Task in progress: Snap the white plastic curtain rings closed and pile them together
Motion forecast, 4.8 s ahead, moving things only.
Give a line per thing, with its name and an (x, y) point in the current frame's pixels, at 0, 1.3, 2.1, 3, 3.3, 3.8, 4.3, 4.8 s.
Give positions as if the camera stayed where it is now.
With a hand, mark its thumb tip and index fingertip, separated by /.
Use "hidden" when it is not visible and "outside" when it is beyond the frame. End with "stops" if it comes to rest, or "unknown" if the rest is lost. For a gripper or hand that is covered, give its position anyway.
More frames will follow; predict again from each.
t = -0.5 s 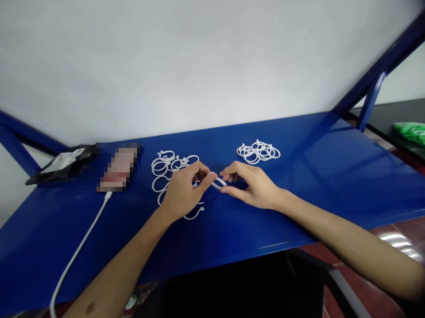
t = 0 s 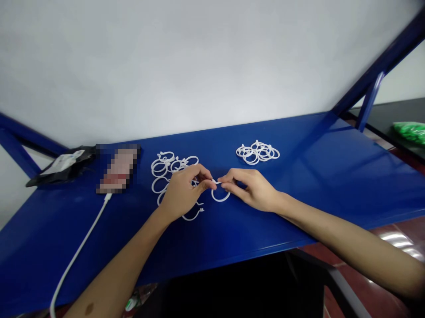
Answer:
white plastic curtain ring: (220, 192) (262, 150) hidden hidden hidden hidden hidden hidden
white plastic curtain ring: hidden (199, 174) (222, 179) (224, 192) (223, 191) (264, 158) (262, 162) (262, 163)
white plastic curtain ring: (191, 163) (191, 163) (191, 163) (191, 163) (191, 163) (191, 163) (194, 165) (211, 165)
left hand: (220, 176)/(211, 181) (204, 178)/(203, 178) (218, 180)/(219, 170) (216, 177)/(215, 184) (217, 177)/(215, 184) (196, 171)/(197, 166) (195, 171)/(195, 172) (207, 172)/(210, 173)
right hand: (224, 186)/(221, 186) (256, 131)/(256, 135) (225, 175)/(225, 173) (225, 186)/(227, 189) (224, 184)/(224, 186) (262, 151)/(259, 153) (261, 150)/(256, 151) (241, 160)/(239, 158)

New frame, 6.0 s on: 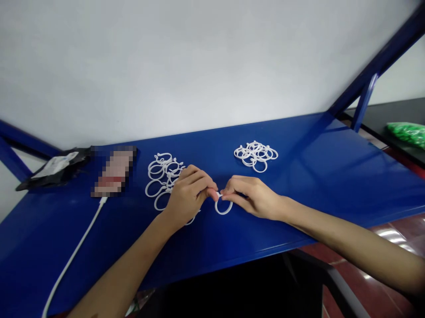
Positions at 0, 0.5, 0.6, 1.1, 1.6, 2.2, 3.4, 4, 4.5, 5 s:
white plastic curtain ring: (223, 204) (258, 164) (259, 164) (259, 165) (259, 165) (259, 165) (259, 165) (259, 165) hidden hidden
white plastic curtain ring: (188, 217) (188, 217) (188, 217) (196, 206) (213, 191) (218, 186) (224, 193) (225, 196) (237, 169) hidden
left hand: (219, 184)/(215, 191) (193, 192)/(201, 187) (192, 196)/(201, 190) (205, 196)/(204, 194) (218, 191)/(208, 187) (220, 180)/(207, 186) (213, 176)/(209, 186) (212, 180)/(220, 186) (206, 175)/(208, 176) (181, 179)/(190, 174)
right hand: (225, 197)/(224, 201) (255, 151)/(250, 153) (256, 151)/(251, 153) (256, 148)/(254, 149) (221, 200)/(219, 187) (219, 204)/(220, 192) (225, 188)/(227, 189) (226, 190)/(226, 190) (238, 162)/(234, 163) (263, 141)/(261, 141)

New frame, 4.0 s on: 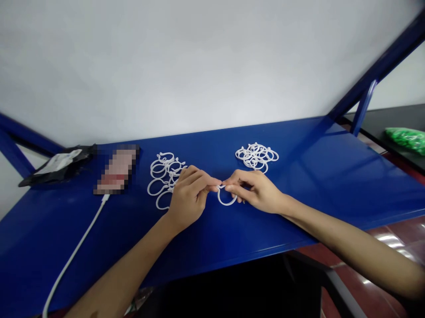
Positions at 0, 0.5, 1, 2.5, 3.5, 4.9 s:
white plastic curtain ring: (227, 195) (239, 169) hidden hidden hidden hidden
white plastic curtain ring: hidden hidden (180, 180) (209, 190) (222, 176) (262, 155)
white plastic curtain ring: hidden hidden (186, 188) (203, 200) (215, 192) (216, 192)
left hand: (214, 180)/(221, 185) (208, 175)/(209, 176) (183, 178)/(191, 174) (209, 186)/(209, 187) (215, 179)/(213, 175) (213, 201)/(207, 191)
right hand: (227, 190)/(228, 190) (240, 163)/(235, 163) (264, 143)/(262, 142) (217, 203)/(207, 200) (222, 192)/(222, 187) (259, 146)/(256, 145)

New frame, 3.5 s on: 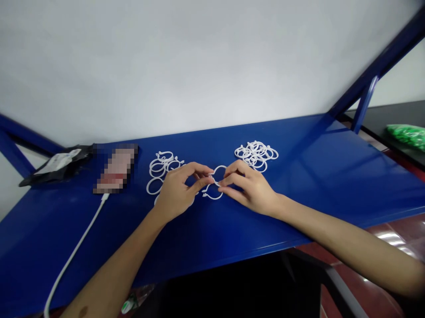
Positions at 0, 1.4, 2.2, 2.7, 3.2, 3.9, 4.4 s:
white plastic curtain ring: (221, 175) (261, 153) hidden hidden hidden hidden hidden
white plastic curtain ring: (214, 191) (215, 191) (225, 188) (226, 197) (228, 190) (271, 153) (270, 159)
white plastic curtain ring: hidden hidden hidden hidden hidden (187, 198) (202, 198)
left hand: (214, 177)/(212, 174) (212, 199)/(206, 189) (216, 187)/(217, 184) (215, 184)/(218, 178) (215, 180)/(213, 175) (191, 190)/(198, 186) (203, 186)/(201, 186)
right hand: (221, 191)/(221, 186) (258, 145)/(255, 144) (225, 183)/(221, 174) (224, 191)/(225, 193) (227, 184)/(224, 185) (269, 146)/(266, 148) (266, 146)/(264, 145)

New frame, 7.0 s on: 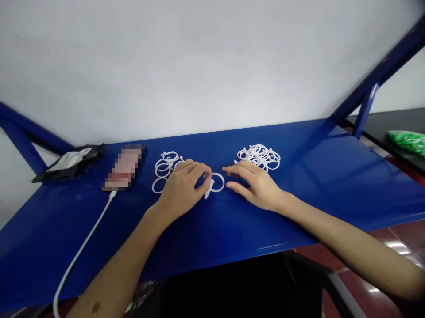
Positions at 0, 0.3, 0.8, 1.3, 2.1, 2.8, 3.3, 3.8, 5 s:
white plastic curtain ring: (216, 183) (227, 185) (227, 192) (231, 179) (251, 160) hidden hidden hidden hidden
white plastic curtain ring: (209, 189) (221, 197) (232, 195) (232, 193) (215, 163) (227, 183) (235, 176) (233, 190) (248, 181)
white plastic curtain ring: (182, 167) (182, 167) (182, 167) (182, 167) (182, 167) (182, 167) (182, 167) (182, 167) (207, 179)
left hand: (207, 174)/(209, 177) (220, 184)/(221, 179) (218, 177)/(217, 183) (232, 203)/(233, 185) (215, 170)/(217, 174) (225, 182)/(224, 172) (235, 197)/(228, 181) (223, 182)/(226, 186) (209, 171)/(205, 172)
right hand: (228, 185)/(223, 172) (230, 179)/(223, 175) (229, 187)/(222, 187) (235, 173)/(231, 173) (246, 158)/(242, 156) (232, 181)/(232, 175) (235, 170)/(243, 171) (230, 183)/(230, 186) (230, 184)/(228, 172)

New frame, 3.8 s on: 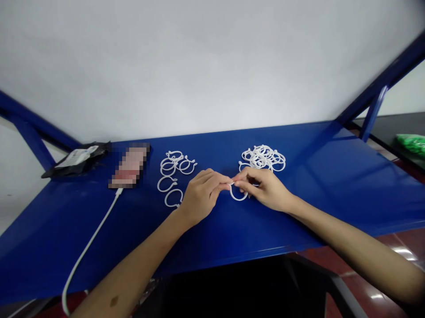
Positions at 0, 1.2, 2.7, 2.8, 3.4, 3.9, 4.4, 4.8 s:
white plastic curtain ring: (238, 191) (253, 182) stops
white plastic curtain ring: (187, 166) (212, 179) (255, 161) (256, 161) hidden hidden hidden hidden
white plastic curtain ring: (168, 164) (168, 164) (186, 163) (194, 165) (241, 178) (239, 193) (238, 194) (263, 160)
left hand: (229, 182)/(231, 186) (214, 171)/(210, 172) (192, 166)/(190, 170) (198, 167)/(197, 171) (231, 183)/(229, 186) (229, 180)/(224, 185) (227, 179)/(224, 183) (176, 158)/(176, 157)
right hand: (236, 184)/(235, 186) (235, 184)/(234, 172) (253, 160)/(248, 156) (253, 160)/(249, 155) (239, 173)/(236, 181) (235, 188)/(227, 185) (235, 186)/(229, 186) (258, 155)/(254, 152)

